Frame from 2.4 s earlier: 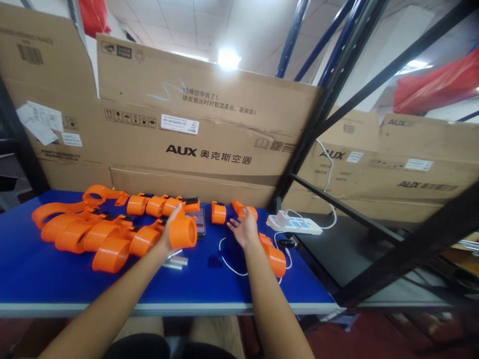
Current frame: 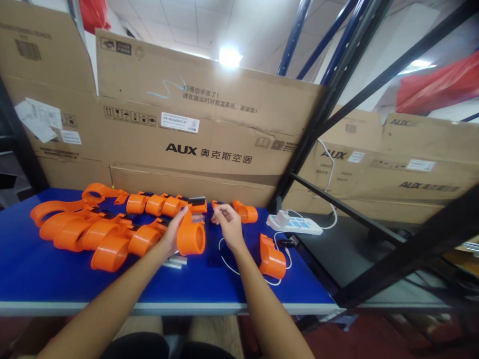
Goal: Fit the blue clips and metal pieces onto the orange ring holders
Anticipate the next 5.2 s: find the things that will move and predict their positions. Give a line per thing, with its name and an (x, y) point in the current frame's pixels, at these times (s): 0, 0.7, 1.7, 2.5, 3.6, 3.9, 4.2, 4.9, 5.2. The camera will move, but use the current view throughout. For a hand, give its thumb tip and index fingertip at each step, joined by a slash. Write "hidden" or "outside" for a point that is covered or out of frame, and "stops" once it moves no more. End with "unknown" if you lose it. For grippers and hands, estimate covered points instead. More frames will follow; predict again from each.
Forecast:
orange ring holder: (191, 234) (183, 237) (189, 242) (192, 246) (194, 246) stops
blue clip: (217, 210) (212, 209) (212, 211) (212, 216) (207, 213) (206, 213) (204, 214) stops
left hand: (189, 205)/(201, 212) (190, 206)/(198, 212) (197, 211)/(198, 211) stops
right hand: (216, 209)/(217, 210) (210, 213)/(212, 204) (213, 211)/(210, 209) (216, 213)/(212, 210) (206, 218)/(208, 207) (205, 218)/(205, 210) (204, 219)/(205, 216) (207, 219)/(199, 210) (207, 217)/(202, 210)

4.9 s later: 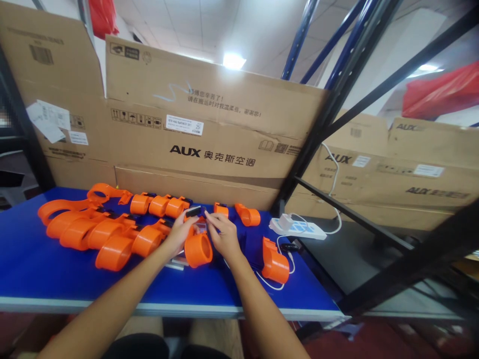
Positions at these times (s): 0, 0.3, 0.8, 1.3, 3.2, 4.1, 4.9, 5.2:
orange ring holder: (198, 246) (198, 247) (198, 254) (197, 258) hidden (191, 242) (189, 246) (188, 247)
blue clip: (204, 216) (203, 217) (207, 220) (204, 220) hidden (188, 208) stops
blue clip: hidden hidden hidden hidden hidden hidden (228, 218) (228, 208)
left hand: (200, 216)/(197, 212) (200, 216)/(200, 211) (207, 224)/(208, 225) (206, 226)/(212, 219) unknown
right hand: (209, 221)/(202, 212) (210, 219)/(204, 212) (213, 215)/(209, 210) (209, 219)/(209, 212) (221, 221)/(217, 220) (234, 224)/(237, 224) (228, 221)/(229, 221) (227, 201)/(227, 203)

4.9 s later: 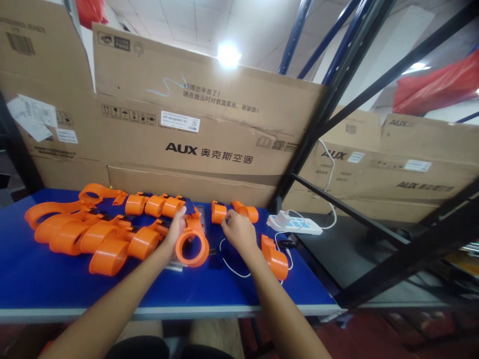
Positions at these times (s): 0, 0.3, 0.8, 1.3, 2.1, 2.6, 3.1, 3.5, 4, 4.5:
orange ring holder: (188, 247) (187, 248) (191, 247) (196, 245) (207, 238) (206, 234) (193, 218) (192, 217) (190, 217) (215, 221)
blue clip: (187, 209) (188, 210) (190, 210) (193, 211) (199, 213) (196, 214) hidden hidden hidden hidden
blue clip: (227, 216) (227, 207) (213, 210) (204, 211) (209, 211) (210, 215) (207, 221) (206, 221) (206, 221) (221, 200)
right hand: (227, 219)/(227, 220) (226, 199)/(226, 202) (212, 208)/(210, 203) (206, 214)/(203, 204) (207, 217)/(206, 206) (205, 221)/(205, 208) (199, 232)/(204, 209) (198, 233)/(203, 209) (198, 233)/(205, 206) (228, 209)/(221, 207)

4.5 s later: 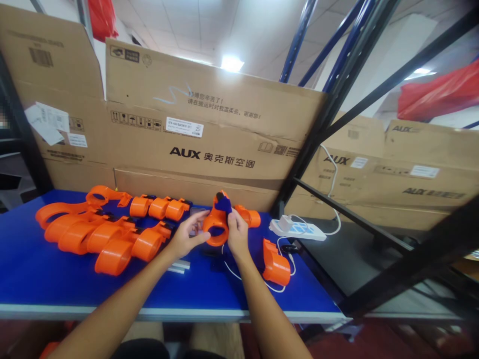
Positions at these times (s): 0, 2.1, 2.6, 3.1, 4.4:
orange ring holder: (217, 224) (183, 216) (166, 269) (170, 249) (163, 244)
blue clip: (223, 203) (199, 198) hidden hidden hidden
silver metal strip: hidden (182, 261) (196, 262) (196, 258) (201, 258)
silver metal strip: (176, 270) (178, 265) (195, 266) (196, 262) (201, 263)
left hand: (210, 234)/(209, 211) (188, 221)/(181, 210) (170, 273)/(168, 261) (166, 264)/(163, 257) unknown
right hand: (230, 213)/(223, 210) (182, 267)/(177, 258) (201, 268)/(197, 263) (202, 265)/(197, 262) (236, 213)/(247, 205)

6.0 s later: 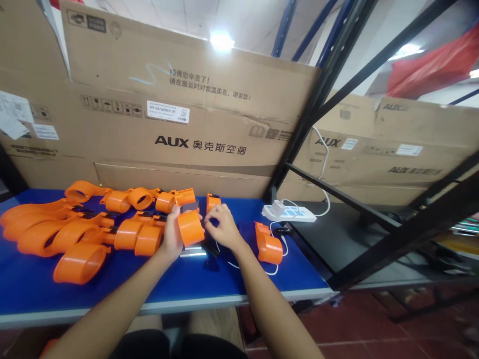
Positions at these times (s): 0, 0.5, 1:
orange ring holder: (189, 223) (180, 232) (179, 232)
silver metal strip: (195, 249) (195, 237) (196, 224)
left hand: (180, 206)/(192, 207) (174, 204)/(186, 221) (172, 204)/(183, 219)
right hand: (205, 219)/(206, 223) (190, 250)/(191, 243) (199, 221)/(197, 221)

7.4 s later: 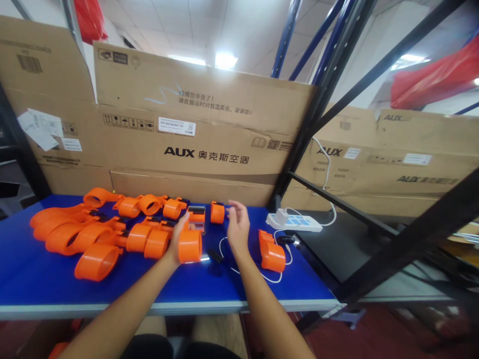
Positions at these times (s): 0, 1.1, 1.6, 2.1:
blue clip: hidden (233, 217) (216, 211) (214, 216)
left hand: (189, 213)/(189, 229) (185, 211)/(185, 229) (190, 210)/(201, 216) (188, 211)/(202, 213)
right hand: (233, 210)/(231, 202) (234, 223)/(231, 214) (217, 214)/(219, 205) (212, 217)/(213, 210)

